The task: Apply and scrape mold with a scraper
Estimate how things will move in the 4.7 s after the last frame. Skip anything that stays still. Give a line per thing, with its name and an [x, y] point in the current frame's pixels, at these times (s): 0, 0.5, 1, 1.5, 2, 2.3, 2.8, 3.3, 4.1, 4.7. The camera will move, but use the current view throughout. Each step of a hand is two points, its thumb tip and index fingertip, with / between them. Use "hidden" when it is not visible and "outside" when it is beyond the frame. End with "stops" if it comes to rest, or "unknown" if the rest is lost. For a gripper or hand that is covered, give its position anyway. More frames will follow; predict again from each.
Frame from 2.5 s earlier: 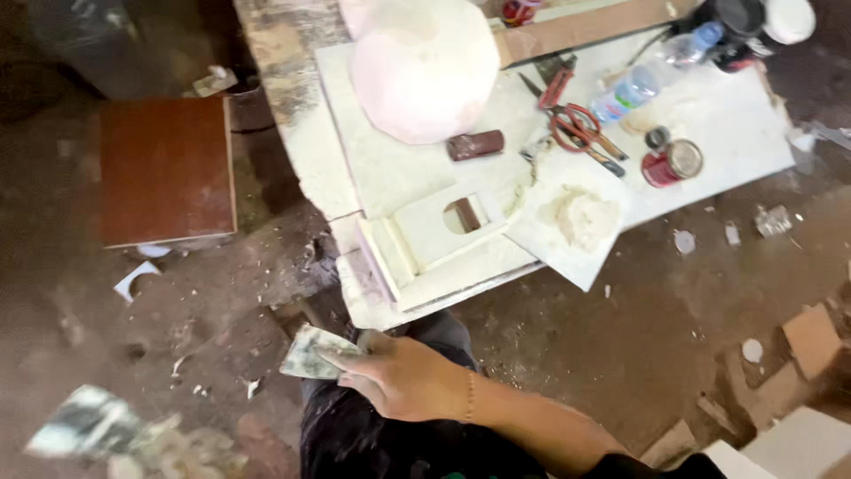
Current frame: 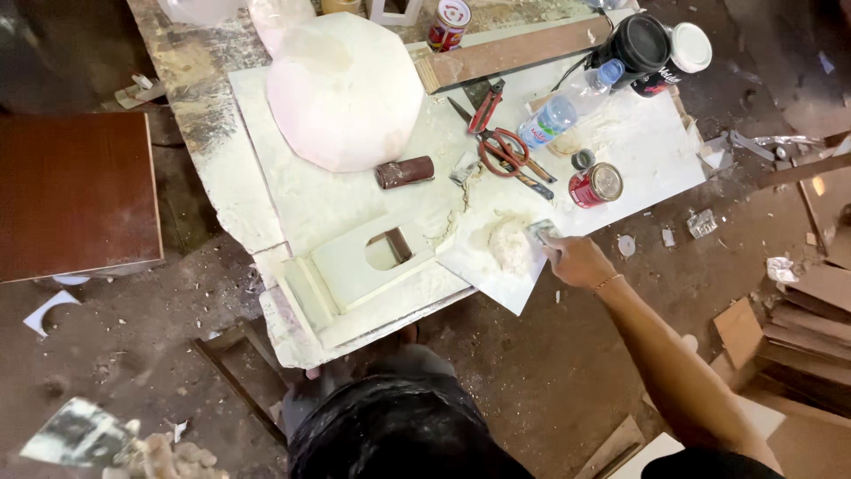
wide scraper with green handle: [549, 239] [509, 303] [316, 300] [323, 303] [313, 319] [304, 313] [313, 303] [300, 302] [358, 300] [323, 350]
narrow scraper with putty-crusted wooden handle: hidden [209, 392] [273, 339] [265, 327] [275, 327] [280, 323] [276, 329] [283, 329] [228, 340] [291, 389]
right hand: [555, 251]/[541, 235] [508, 277]/[487, 297] [315, 324]/[300, 289] [318, 334]/[307, 298] [303, 336]/[306, 322] [293, 334]/[295, 315] [307, 324]/[303, 300] [302, 331]/[295, 303] [352, 299]/[346, 273] [338, 373]/[300, 346]

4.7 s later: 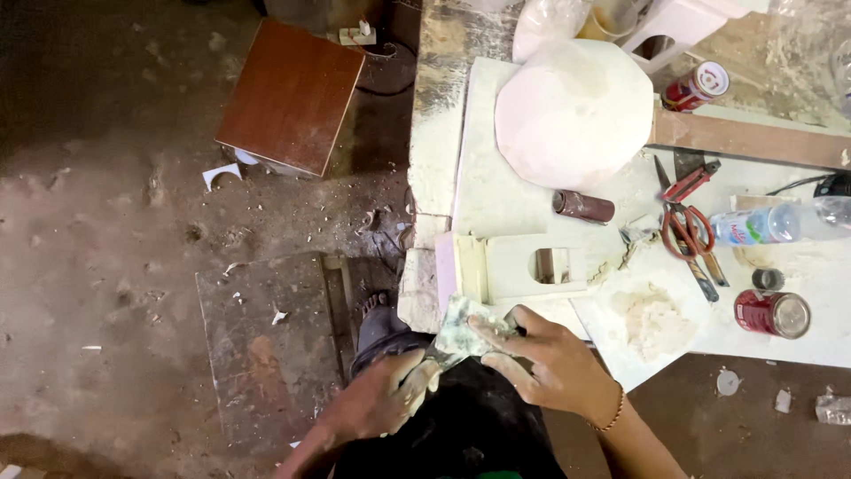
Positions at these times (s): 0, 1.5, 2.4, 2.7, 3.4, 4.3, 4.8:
wide scraper with green handle: [492, 333] [548, 265] [508, 329] [528, 267] [527, 196] [502, 221] [549, 277]
narrow scraper with putty-crusted wooden handle: [445, 349] [411, 306] [403, 294] [419, 289] [425, 293] stops
left hand: [434, 368]/[427, 348] [405, 321]/[402, 354] [402, 313]/[410, 353] [447, 330]/[401, 298] [464, 320]/[406, 304] [467, 314]/[414, 308] [466, 317]/[414, 302]
right hand: [493, 358]/[476, 319] [552, 271]/[543, 296] [507, 351]/[496, 310] [531, 294]/[517, 259] [552, 194]/[528, 197] [534, 208]/[530, 217] [554, 269]/[549, 239]

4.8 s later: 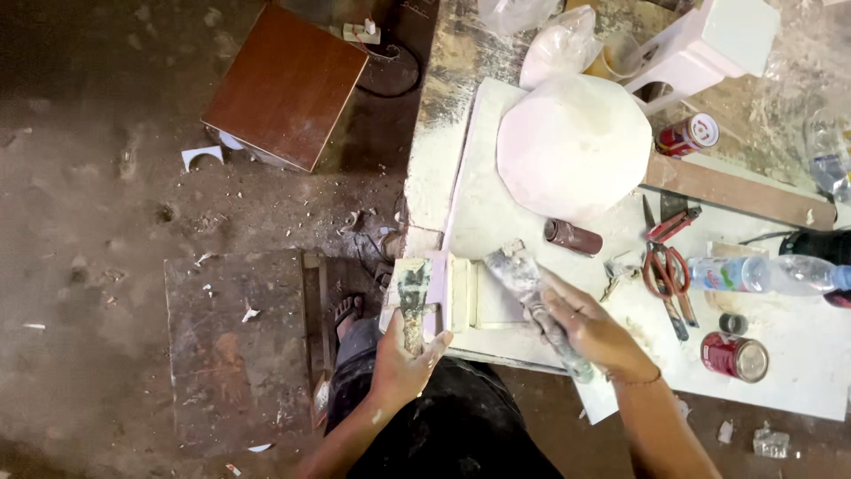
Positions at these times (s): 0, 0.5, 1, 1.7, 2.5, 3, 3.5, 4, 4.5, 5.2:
wide scraper with green handle: [536, 305] [477, 293] [485, 368] [507, 320] [475, 312] [483, 305] [459, 327] [484, 303] [469, 378] [451, 380]
narrow scraper with putty-crusted wooden handle: [412, 301] [413, 299] [407, 315] [364, 303] [409, 304] [405, 305] [397, 304] [403, 301] [401, 297] [399, 325]
left hand: [449, 336]/[396, 314] [443, 332]/[397, 303] [401, 331]/[408, 310] [381, 322]/[385, 319] [429, 332]/[436, 292] [416, 344]/[423, 299] [407, 343]/[425, 284] [411, 332]/[437, 320] [412, 334]/[426, 274] [400, 368]/[426, 312]
right hand: [542, 297]/[540, 266] [475, 327]/[481, 282] [513, 351]/[480, 369] [515, 366]/[511, 323] [476, 350]/[480, 312] [495, 332]/[493, 301] [472, 372]/[473, 331] [495, 335]/[489, 295] [483, 429]/[472, 373] [463, 423]/[462, 368]

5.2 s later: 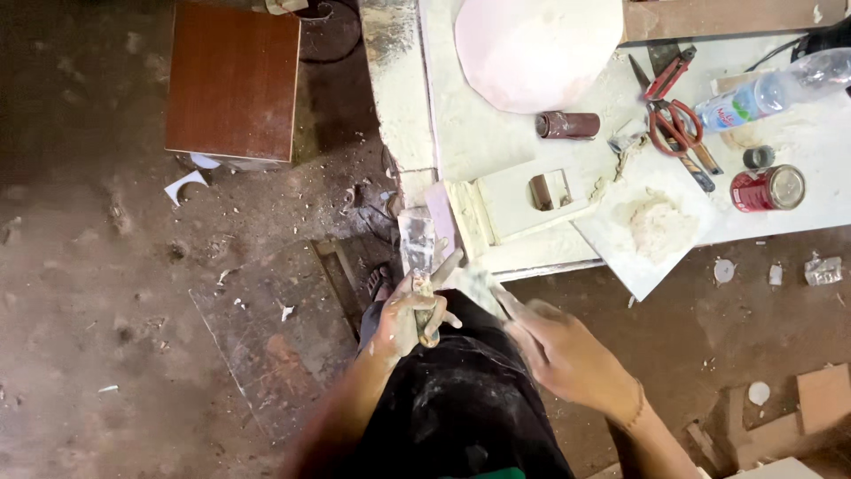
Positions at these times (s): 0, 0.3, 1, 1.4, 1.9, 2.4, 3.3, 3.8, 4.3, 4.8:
wide scraper with green handle: [488, 297] [545, 326] [570, 299] [591, 323] [512, 276] [503, 279] [536, 292] [508, 200] [491, 208] [502, 233]
narrow scraper with putty-crusted wooden handle: [420, 263] [427, 288] [442, 292] [479, 286] [437, 271] [432, 263] [435, 269] [436, 248] [435, 245] [449, 245]
left hand: [435, 302]/[442, 243] [407, 305]/[425, 285] [436, 310]/[445, 332] [465, 306]/[462, 291] [430, 288]/[421, 259] [410, 308]/[419, 263] [436, 280]/[469, 260] [415, 269]/[448, 242] [424, 263]/[438, 231] [439, 264]/[449, 243]
right hand: [512, 332]/[494, 281] [562, 325]/[518, 333] [581, 324]/[590, 350] [602, 305]/[589, 353] [533, 296]/[516, 270] [529, 302]/[523, 296] [546, 318]/[527, 290] [517, 230]/[494, 212] [506, 228]/[491, 216] [507, 257]/[503, 251]

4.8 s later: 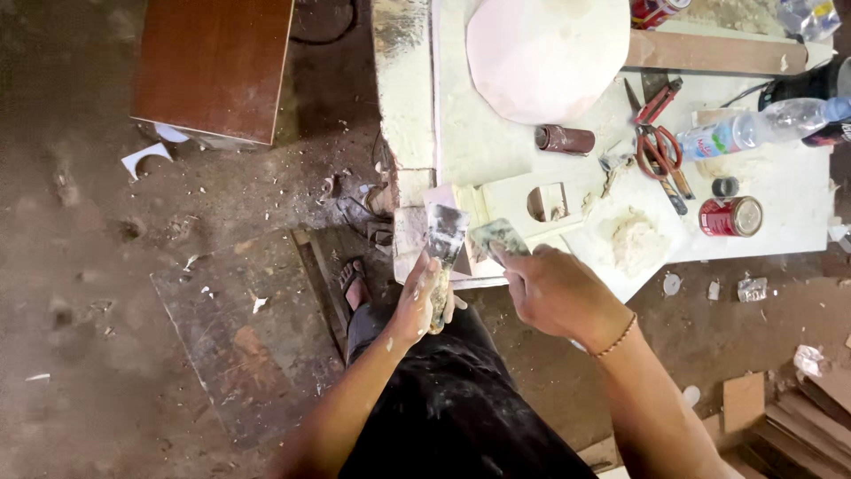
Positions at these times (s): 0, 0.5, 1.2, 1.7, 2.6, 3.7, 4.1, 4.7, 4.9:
wide scraper with green handle: [507, 249] [513, 215] [556, 299] [534, 258] [489, 236] [494, 226] [501, 223] [505, 251] [486, 211]
narrow scraper with putty-crusted wooden handle: [443, 253] [439, 253] [416, 245] [425, 312] [429, 250] [387, 269] [406, 259] [420, 255] [425, 255]
left hand: [432, 271]/[442, 250] [427, 268]/[440, 243] [414, 264]/[426, 288] [430, 334]/[433, 354] [398, 248]/[437, 220] [393, 283]/[386, 288] [422, 266]/[431, 266] [386, 250]/[443, 224] [395, 251]/[441, 225]
right hand: [513, 274]/[504, 266] [521, 240]/[506, 225] [553, 322]/[531, 276] [550, 289]/[528, 250] [510, 259]/[491, 231] [504, 259]/[503, 229] [515, 252]/[503, 223] [529, 279]/[508, 251] [511, 242]/[495, 220]

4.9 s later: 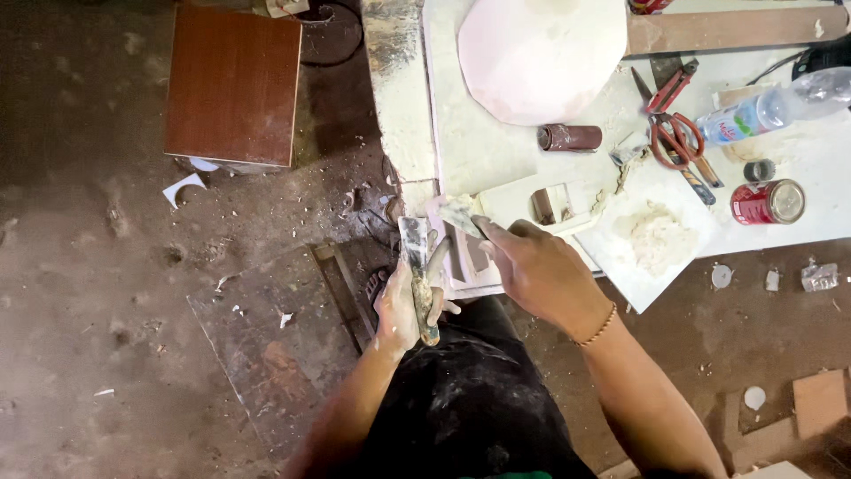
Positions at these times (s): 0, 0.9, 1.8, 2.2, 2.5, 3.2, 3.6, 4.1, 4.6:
wide scraper with green handle: [469, 222] [463, 243] [463, 245] [468, 268] [476, 256] [479, 329] [497, 319] [536, 332] [569, 231]
left hand: [389, 267]/[433, 238] [396, 268]/[437, 297] [401, 265]/[442, 277] [396, 262]/[435, 264] [401, 259]/[446, 243] [398, 263]/[438, 240] [396, 255]/[443, 238] [399, 260]/[448, 243] [408, 295]/[417, 301]
right hand: [497, 253]/[481, 230] [493, 272]/[478, 249] [482, 273]/[464, 246] [489, 306]/[479, 273] [494, 294]/[481, 247] [492, 367]/[473, 322] [514, 347]/[491, 304] [552, 368]/[522, 328] [577, 268]/[571, 225]

